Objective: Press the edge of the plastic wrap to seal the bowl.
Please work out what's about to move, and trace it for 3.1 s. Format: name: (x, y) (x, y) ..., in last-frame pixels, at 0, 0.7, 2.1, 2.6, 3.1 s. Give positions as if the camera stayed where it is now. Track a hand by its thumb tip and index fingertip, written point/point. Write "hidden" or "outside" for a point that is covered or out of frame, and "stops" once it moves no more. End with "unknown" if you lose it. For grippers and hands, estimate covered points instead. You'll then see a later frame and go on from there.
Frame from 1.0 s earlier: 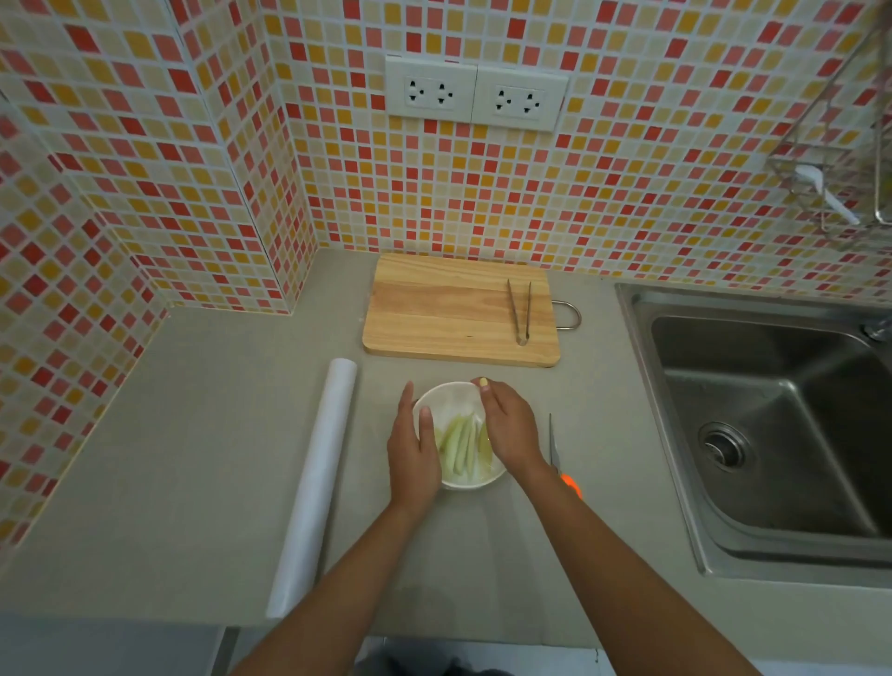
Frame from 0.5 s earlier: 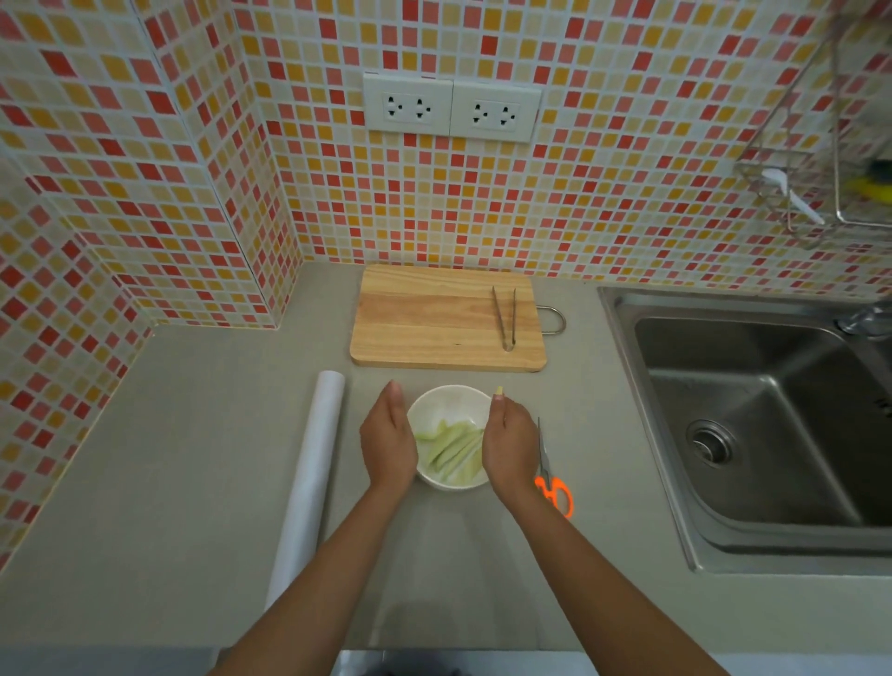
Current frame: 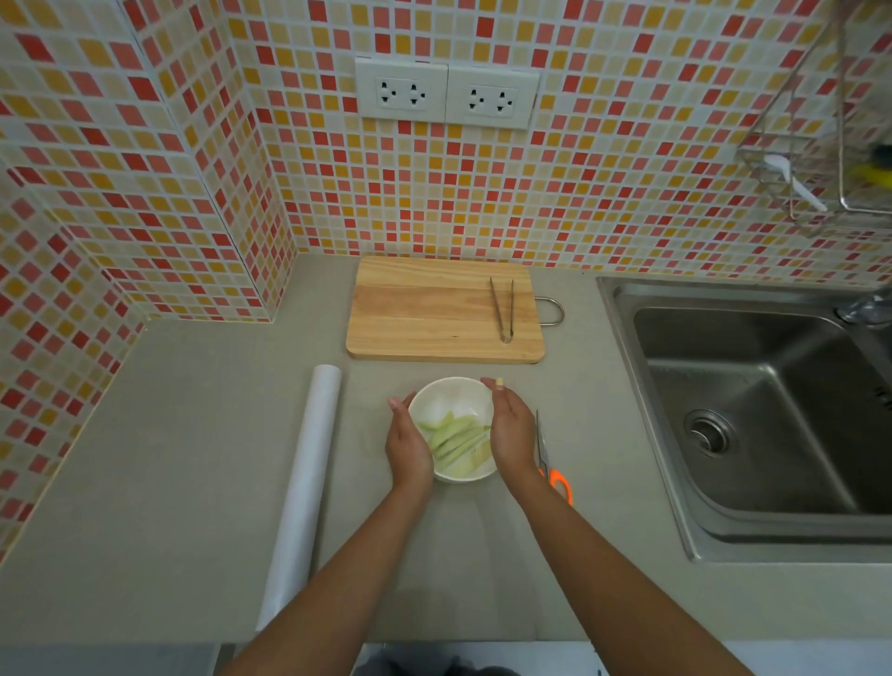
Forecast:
left hand: (392, 397)/(425, 393) (394, 372)/(417, 373) (397, 363)/(411, 360) (391, 389)/(398, 376) (376, 389)/(388, 373)
right hand: (499, 387)/(477, 381) (498, 379)/(476, 377) (508, 378)/(472, 399) (487, 380)/(459, 394) (491, 372)/(463, 378)

